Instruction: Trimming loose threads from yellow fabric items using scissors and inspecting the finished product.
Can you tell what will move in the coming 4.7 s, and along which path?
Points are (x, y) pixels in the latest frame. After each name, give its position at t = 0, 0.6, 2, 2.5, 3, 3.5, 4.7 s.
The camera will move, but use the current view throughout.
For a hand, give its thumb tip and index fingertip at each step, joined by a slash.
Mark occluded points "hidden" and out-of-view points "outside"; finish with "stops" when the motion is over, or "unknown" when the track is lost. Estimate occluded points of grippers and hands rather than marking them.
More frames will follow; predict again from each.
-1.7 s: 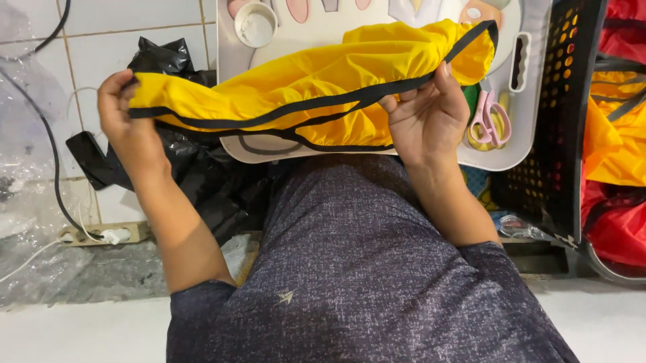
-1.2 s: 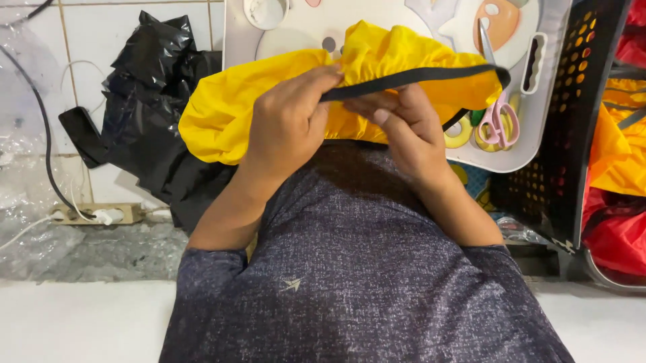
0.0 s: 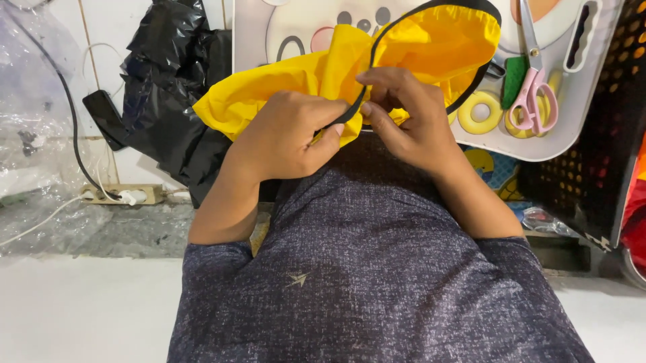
yellow fabric cover with black trim: (343, 76) (363, 65) (363, 59) (362, 55) (359, 50) (358, 49) (367, 55)
left hand: (342, 125)/(326, 129) (304, 85)/(303, 94) (335, 88)/(342, 92) (325, 92)/(314, 122) (305, 66)/(289, 16) (281, 70)/(280, 47) (328, 128)/(321, 103)
right hand: (366, 100)/(366, 76) (437, 77)/(450, 77) (375, 83)/(366, 86) (406, 72)/(390, 65) (390, 84)/(388, 97) (419, 73)/(411, 68) (417, 77)/(434, 56)

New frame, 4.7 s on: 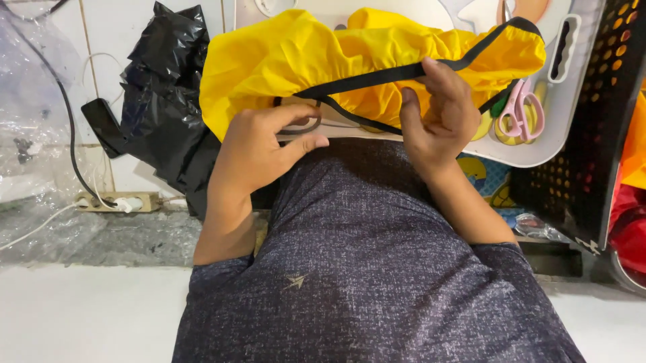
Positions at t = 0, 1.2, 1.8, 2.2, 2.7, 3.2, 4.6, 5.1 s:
yellow fabric cover with black trim: (363, 69) (354, 87) (373, 84) (369, 82) (370, 90) (374, 92) (351, 95) (352, 94)
pink-handled scissors: (522, 91) (522, 91) (522, 91) (522, 91) (522, 91) (520, 79) (441, 116) (440, 118)
left hand: (326, 137)/(319, 113) (313, 100)/(307, 125) (373, 102)/(371, 79) (400, 85)/(398, 71) (394, 59)/(394, 61) (403, 63)/(408, 59) (392, 74)/(401, 60) (390, 78)/(397, 62)
right hand: (410, 89)/(426, 70) (400, 94)/(418, 69) (386, 95)/(383, 88) (417, 83)/(413, 74) (534, 81)/(537, 80) (510, 121)/(528, 108) (422, 169)/(451, 145) (420, 165)/(451, 149)

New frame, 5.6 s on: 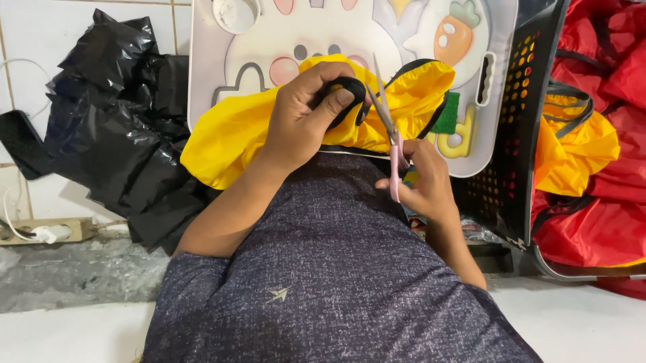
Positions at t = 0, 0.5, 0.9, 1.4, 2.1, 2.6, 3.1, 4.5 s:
yellow fabric cover with black trim: (318, 113) (316, 114) (324, 111) (356, 71) (355, 99) (317, 104) (304, 106) (301, 107)
pink-handled scissors: (395, 139) (392, 136) (410, 129) (481, 108) (475, 110) stops
black thread snips: hidden hidden hidden hidden (436, 105) (436, 105) (415, 104) (415, 130)
left hand: (351, 93)/(358, 84) (346, 92)/(351, 79) (353, 95)/(355, 84) (281, 7)/outside (365, 75)/(359, 65) (364, 96)/(364, 83) (358, 103)/(365, 91) (375, 128)/(384, 118)
right hand: (376, 184)/(394, 159) (376, 169)/(397, 161) (396, 151)/(425, 167) (461, 148)/(470, 148) (467, 146)/(475, 148) (461, 147)/(474, 141) (408, 106)/(414, 93) (393, 134)/(400, 110)

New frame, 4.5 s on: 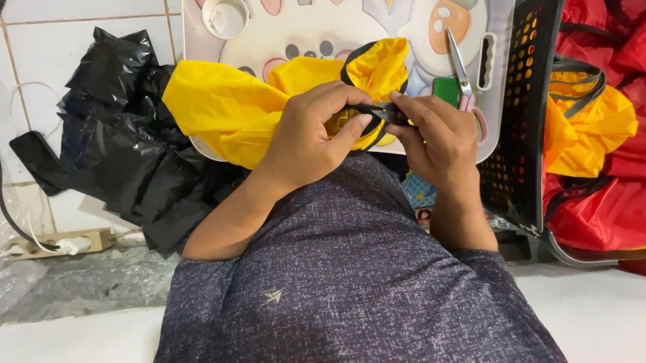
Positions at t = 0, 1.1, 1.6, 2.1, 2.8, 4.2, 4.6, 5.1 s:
yellow fabric cover with black trim: (288, 101) (305, 99) (310, 100) (323, 90) (325, 88) (327, 81) (327, 75) (318, 78)
black thread snips: (392, 114) (413, 94) (400, 104) (401, 149) (442, 78) (366, 142) (396, 135) (406, 126)
left hand: (365, 117)/(373, 105) (337, 100)/(331, 114) (338, 101)/(324, 114) (294, 108)/(293, 117) (248, 85)/(252, 82) (308, 112)/(309, 112) (245, 97)/(259, 119) (211, 103)/(218, 123)
right hand: (386, 122)/(391, 96) (394, 108)/(389, 100) (379, 129)/(379, 118) (394, 115)/(416, 142) (416, 85)/(421, 84) (349, 122)/(361, 106) (410, 98)/(413, 94) (425, 87)/(426, 91)

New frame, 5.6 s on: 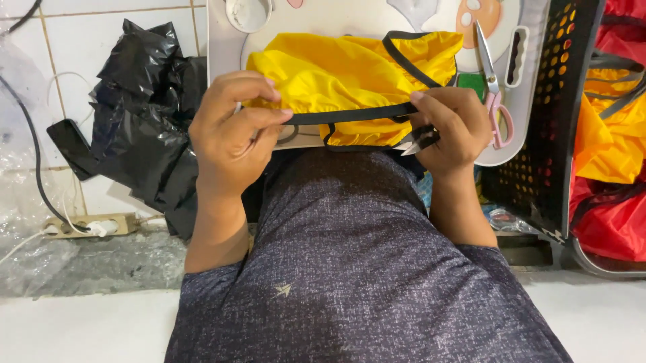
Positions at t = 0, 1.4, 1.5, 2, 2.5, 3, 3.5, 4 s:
yellow fabric cover with black trim: (348, 83) (344, 97) (344, 96) (339, 91) (342, 91) (338, 81) (346, 70) (340, 74)
black thread snips: (421, 140) (452, 87) (448, 92) (471, 92) (438, 108) (406, 96) (374, 142) (411, 145)
left hand: (284, 102)/(284, 115) (268, 79)/(284, 96) (270, 89)/(279, 98) (248, 79)/(252, 90) (284, 116)/(287, 110) (254, 69)/(253, 78) (309, 95)/(322, 118) (275, 86)/(281, 110)
right hand: (426, 103)/(420, 97) (431, 84)/(423, 87) (416, 89)/(416, 89) (433, 86)/(441, 85) (404, 93)/(410, 91) (377, 79)/(394, 54) (372, 93)/(369, 90) (411, 109)/(422, 106)

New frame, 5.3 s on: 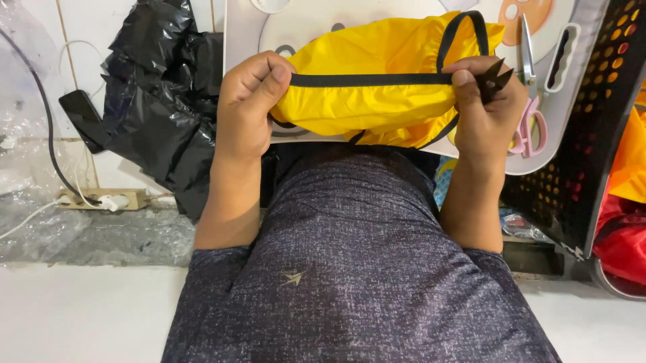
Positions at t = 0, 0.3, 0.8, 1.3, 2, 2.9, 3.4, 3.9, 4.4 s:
yellow fabric cover with black trim: (382, 79) (382, 79) (383, 82) (391, 76) (390, 79) (351, 67) (356, 82) (364, 84) (364, 79)
black thread snips: (492, 81) (489, 94) (451, 95) (393, 102) (436, 114) (465, 107) (506, 73) (535, 77) (457, 120)
left hand: (283, 67)/(287, 93) (282, 71)/(280, 99) (323, 99)/(304, 97) (337, 96)/(318, 89) (347, 116)/(352, 107) (235, 55)/(212, 84) (294, 73)/(292, 79) (276, 65)/(267, 100) (325, 80)/(329, 76)
right hand: (462, 68)/(450, 71) (458, 78)/(451, 76) (423, 80)/(412, 81) (400, 109)/(408, 84) (388, 114)/(416, 88) (470, 55)/(470, 41) (471, 49)/(469, 51) (497, 56)/(497, 64) (435, 89)/(443, 52)

